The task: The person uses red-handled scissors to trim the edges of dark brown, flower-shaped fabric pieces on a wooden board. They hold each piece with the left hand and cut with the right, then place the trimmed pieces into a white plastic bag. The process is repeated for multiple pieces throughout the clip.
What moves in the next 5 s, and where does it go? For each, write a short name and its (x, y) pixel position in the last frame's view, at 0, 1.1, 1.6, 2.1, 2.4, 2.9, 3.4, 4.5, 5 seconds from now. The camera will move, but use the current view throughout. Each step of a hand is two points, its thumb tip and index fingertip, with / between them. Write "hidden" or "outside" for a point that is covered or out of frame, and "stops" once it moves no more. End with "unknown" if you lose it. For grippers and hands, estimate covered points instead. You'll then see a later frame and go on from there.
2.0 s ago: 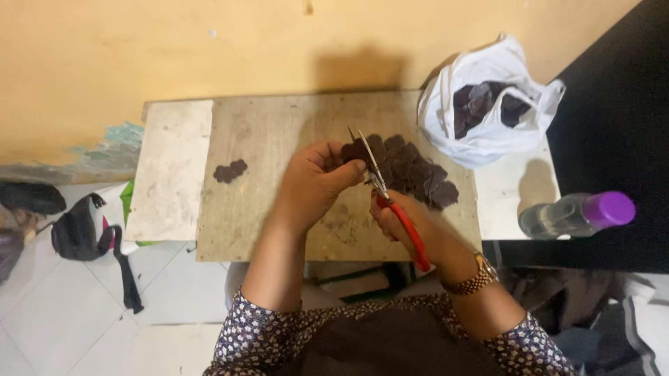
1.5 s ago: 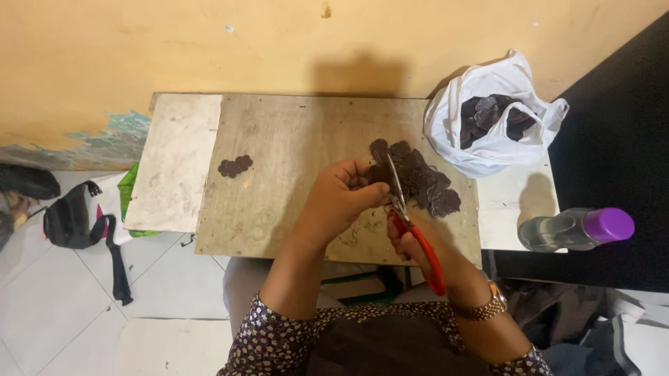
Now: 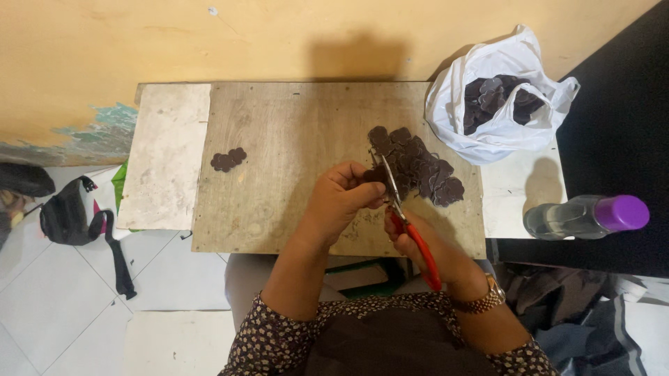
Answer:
red-handled scissors: (399, 214) (434, 194) (445, 178) (450, 164) (440, 169) (432, 175) (436, 176) (427, 185) (422, 180)
brown flower-shaped fabric piece: (375, 179) (411, 165) (421, 149) (424, 144) (418, 152) (407, 158) (414, 152) (404, 162) (398, 153)
left hand: (379, 186)/(375, 182) (412, 168)/(411, 164) (425, 147)/(424, 145) (428, 141)/(425, 137) (421, 146)/(418, 140) (407, 150)/(408, 147) (417, 143)/(415, 142) (405, 156)/(403, 152) (399, 146)/(398, 144)
right hand: (400, 240)/(391, 235) (438, 215)/(412, 213) (449, 199)/(419, 195) (458, 183)/(426, 183) (447, 189)/(421, 193) (435, 201)/(419, 205) (433, 188)/(417, 197) (422, 195)/(412, 208) (419, 191)/(415, 208)

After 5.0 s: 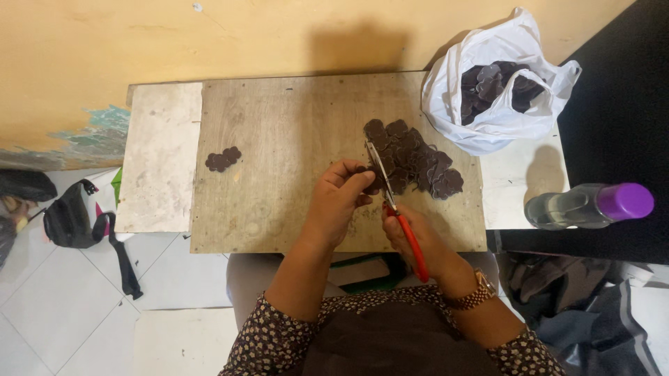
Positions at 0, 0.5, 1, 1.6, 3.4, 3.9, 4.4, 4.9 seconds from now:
red-handled scissors: (392, 206) (401, 200) (406, 201) (392, 206) (417, 203) (452, 205) stops
brown flower-shaped fabric piece: (369, 179) (366, 168) (368, 167) (358, 173) (221, 168) stops
left hand: (368, 174)/(368, 171) (370, 169)/(372, 164) (370, 177)/(379, 161) (353, 182)/(351, 175) unknown
right hand: (387, 218)/(387, 231) (393, 210)/(389, 222) (400, 210)/(390, 222) (386, 209)/(378, 221) (414, 201)/(402, 217) (448, 204)/(433, 217) (442, 199)/(430, 211) (440, 195)/(428, 211)

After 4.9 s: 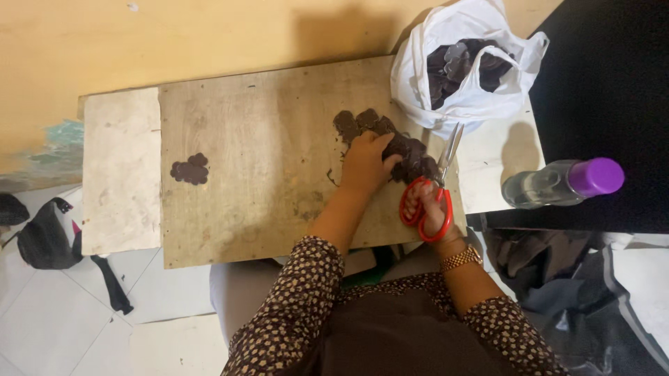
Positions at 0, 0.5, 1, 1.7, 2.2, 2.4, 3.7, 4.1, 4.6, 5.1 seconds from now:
red-handled scissors: (438, 183) (438, 182) (427, 188) (428, 145) (463, 157) (462, 168) (417, 174) (412, 152) (395, 178) (362, 213)
brown flower-shaped fabric piece: (393, 149) (374, 154) (349, 158) (375, 159) (392, 164) (387, 174) (349, 160) (344, 161) (326, 167) (324, 161)
left hand: (400, 157)/(391, 134) (384, 155)/(373, 138) (352, 158)/(344, 145) (362, 151)/(364, 149) (384, 174)/(377, 155) (372, 181)/(371, 176) (330, 174)/(342, 151) (323, 181)/(332, 150) (327, 171)/(327, 165) (323, 166)/(322, 165)
right hand: (426, 180)/(416, 197) (418, 180)/(416, 196) (405, 184)/(400, 201) (388, 154)/(405, 157) (416, 162)/(428, 161) (417, 168)/(425, 174) (375, 181)/(391, 180) (365, 166)/(386, 163) (356, 199)/(368, 193) (339, 235)/(339, 222)

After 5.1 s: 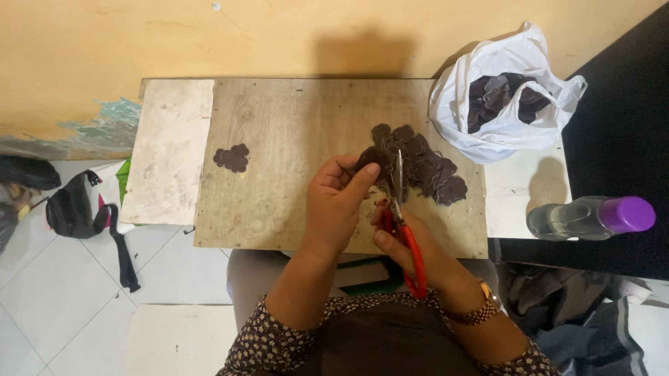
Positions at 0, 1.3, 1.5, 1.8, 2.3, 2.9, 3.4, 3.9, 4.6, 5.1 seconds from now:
brown flower-shaped fabric piece: (372, 163) (380, 162) (380, 161) (380, 163) (375, 169) (371, 174) (369, 181) (369, 185) (369, 188) (380, 195)
left hand: (371, 167)/(369, 167) (378, 165)/(376, 166) (378, 167)/(376, 167) (378, 169)/(376, 169) (376, 171)/(374, 168) (373, 182)/(367, 165) (371, 188)/(360, 168) (371, 193)/(361, 175) (371, 196)/(362, 178) (379, 199)/(379, 193)
right hand: (374, 235)/(373, 224) (392, 213)/(382, 220) (394, 212)/(384, 223) (396, 216)/(387, 224) (393, 226)/(393, 233) (392, 234)/(390, 240) (389, 239)/(389, 243) (388, 247)/(389, 247) (388, 248)/(388, 248) (398, 257)/(383, 245)

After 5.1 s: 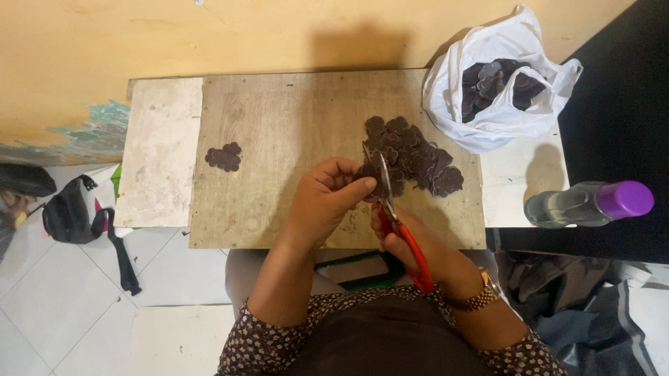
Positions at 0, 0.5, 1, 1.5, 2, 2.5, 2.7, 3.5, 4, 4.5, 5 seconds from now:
brown flower-shaped fabric piece: (369, 179) (370, 176) (363, 179) (369, 179) (375, 185) (373, 188) (376, 187) (376, 194) (374, 191) (369, 187) (360, 187)
left hand: (368, 183)/(368, 177) (369, 178)/(371, 174) (364, 184)/(361, 182) (369, 185)/(370, 183) (375, 188)/(376, 183) (376, 188)/(377, 183) (377, 189)/(376, 181) (372, 190)/(376, 188) (372, 185)/(372, 184) (369, 183)/(369, 180) (361, 184)/(363, 180)
right hand: (387, 240)/(374, 230) (389, 237)/(376, 228) (386, 238)/(383, 236) (388, 243)/(371, 220) (400, 241)/(373, 230) (397, 239)/(380, 235) (396, 237)/(379, 232) (399, 242)/(383, 239) (391, 231)/(386, 240) (384, 224)/(383, 234) (381, 223)/(385, 237)

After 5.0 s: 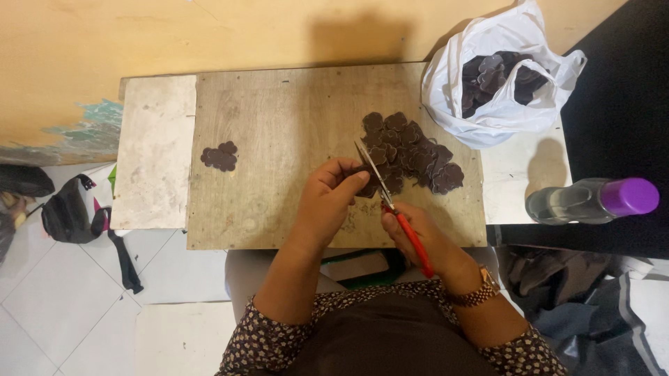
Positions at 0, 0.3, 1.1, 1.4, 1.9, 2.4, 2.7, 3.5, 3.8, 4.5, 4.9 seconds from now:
red-handled scissors: (389, 206) (388, 207) (383, 213) (384, 211) (386, 213) (384, 212) (382, 210) (378, 221) (378, 223) (377, 219) (378, 217)
brown flower-shaped fabric piece: (362, 180) (362, 181) (350, 173) (359, 178) (360, 184) (360, 186) (358, 187) (351, 189) stops
left hand: (362, 177)/(364, 173) (366, 175)/(369, 172) (348, 172)/(344, 166) (360, 176)/(356, 172) (362, 183)/(355, 180) (361, 183)/(353, 181) (360, 185)/(353, 181) (351, 189)/(344, 171) (350, 188)/(342, 170) (351, 185)/(341, 171) (353, 186)/(340, 165)
right hand: (384, 216)/(388, 231) (385, 223)/(381, 228) (378, 231)/(372, 234) (382, 226)/(371, 231) (381, 227)/(373, 230) (378, 225)/(373, 232) (374, 220)/(373, 232) (370, 242)/(368, 239) (367, 244)/(367, 240) (367, 234)/(368, 240) (370, 232)/(369, 237)

